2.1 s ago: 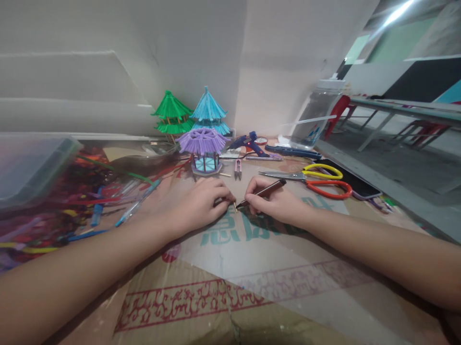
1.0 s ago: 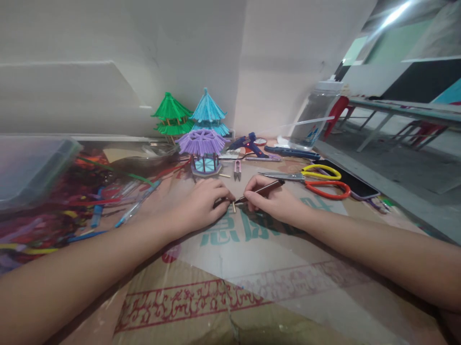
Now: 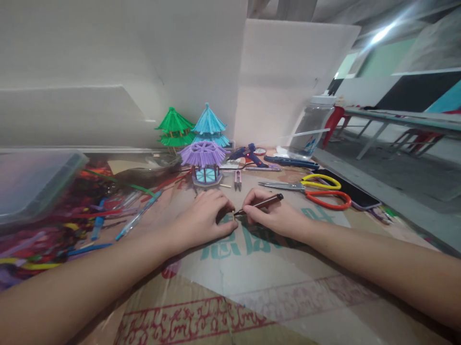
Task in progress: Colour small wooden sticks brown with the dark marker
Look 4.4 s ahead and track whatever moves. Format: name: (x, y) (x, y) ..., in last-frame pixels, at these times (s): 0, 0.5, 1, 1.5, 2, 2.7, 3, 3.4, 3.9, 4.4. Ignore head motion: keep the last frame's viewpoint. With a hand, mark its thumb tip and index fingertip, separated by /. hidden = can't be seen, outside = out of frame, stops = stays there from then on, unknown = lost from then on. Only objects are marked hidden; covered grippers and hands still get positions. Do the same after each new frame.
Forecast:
left hand: (235, 222)/(233, 214) (235, 224)/(232, 214) (235, 223)/(232, 212) (236, 223)/(231, 213) (235, 224)/(231, 214) (235, 223)/(232, 213) (230, 209)/(233, 211) (228, 210)/(232, 214) stops

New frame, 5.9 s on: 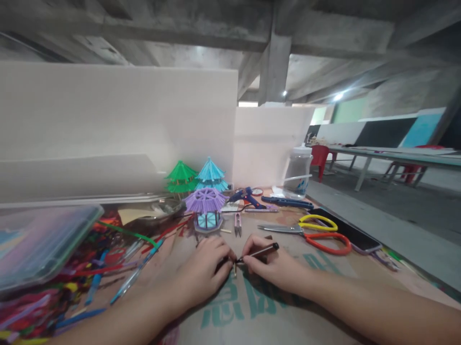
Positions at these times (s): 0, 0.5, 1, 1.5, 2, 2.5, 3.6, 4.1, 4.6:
dark brown marker: (258, 253) (257, 253) (264, 250) (263, 253) (262, 254) (271, 248) (263, 251) (262, 251) (263, 247)
small wooden stick: (235, 269) (235, 265) (240, 261) (243, 264) (240, 265) (235, 257) stops
left hand: (230, 262)/(233, 264) (233, 275)/(231, 267) (233, 273)/(236, 257) (241, 280)/(242, 257) (236, 276)/(238, 258) (234, 268)/(232, 254) stops
right hand: (245, 261)/(247, 260) (245, 261)/(246, 260) (245, 258)/(244, 250) (243, 270)/(245, 251) (244, 256)/(244, 249) (250, 245)/(252, 246) (243, 252)/(249, 257) (243, 252)/(246, 255) (246, 246)/(246, 251)

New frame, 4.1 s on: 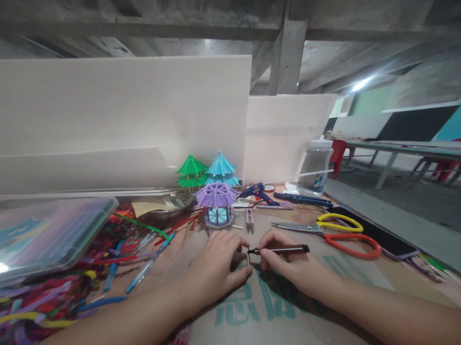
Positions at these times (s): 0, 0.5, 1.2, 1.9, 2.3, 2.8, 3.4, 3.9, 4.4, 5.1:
dark brown marker: (278, 250) (280, 246) (288, 255) (285, 238) (286, 242) (282, 244) (277, 247) stops
small wooden stick: (248, 258) (247, 257) (247, 260) (244, 253) (248, 261) (250, 270) (250, 266) stops
left hand: (247, 271)/(246, 253) (245, 269)/(246, 253) (243, 271)/(244, 254) (243, 266)/(241, 251) (250, 275)/(245, 262) (251, 286)/(244, 261) (242, 290)/(254, 278) stops
right hand: (258, 251)/(261, 254) (261, 245)/(261, 249) (263, 253)/(265, 262) (267, 233)/(264, 242) (268, 238)/(263, 244) (264, 242)/(260, 244) (261, 249)/(261, 253) stops

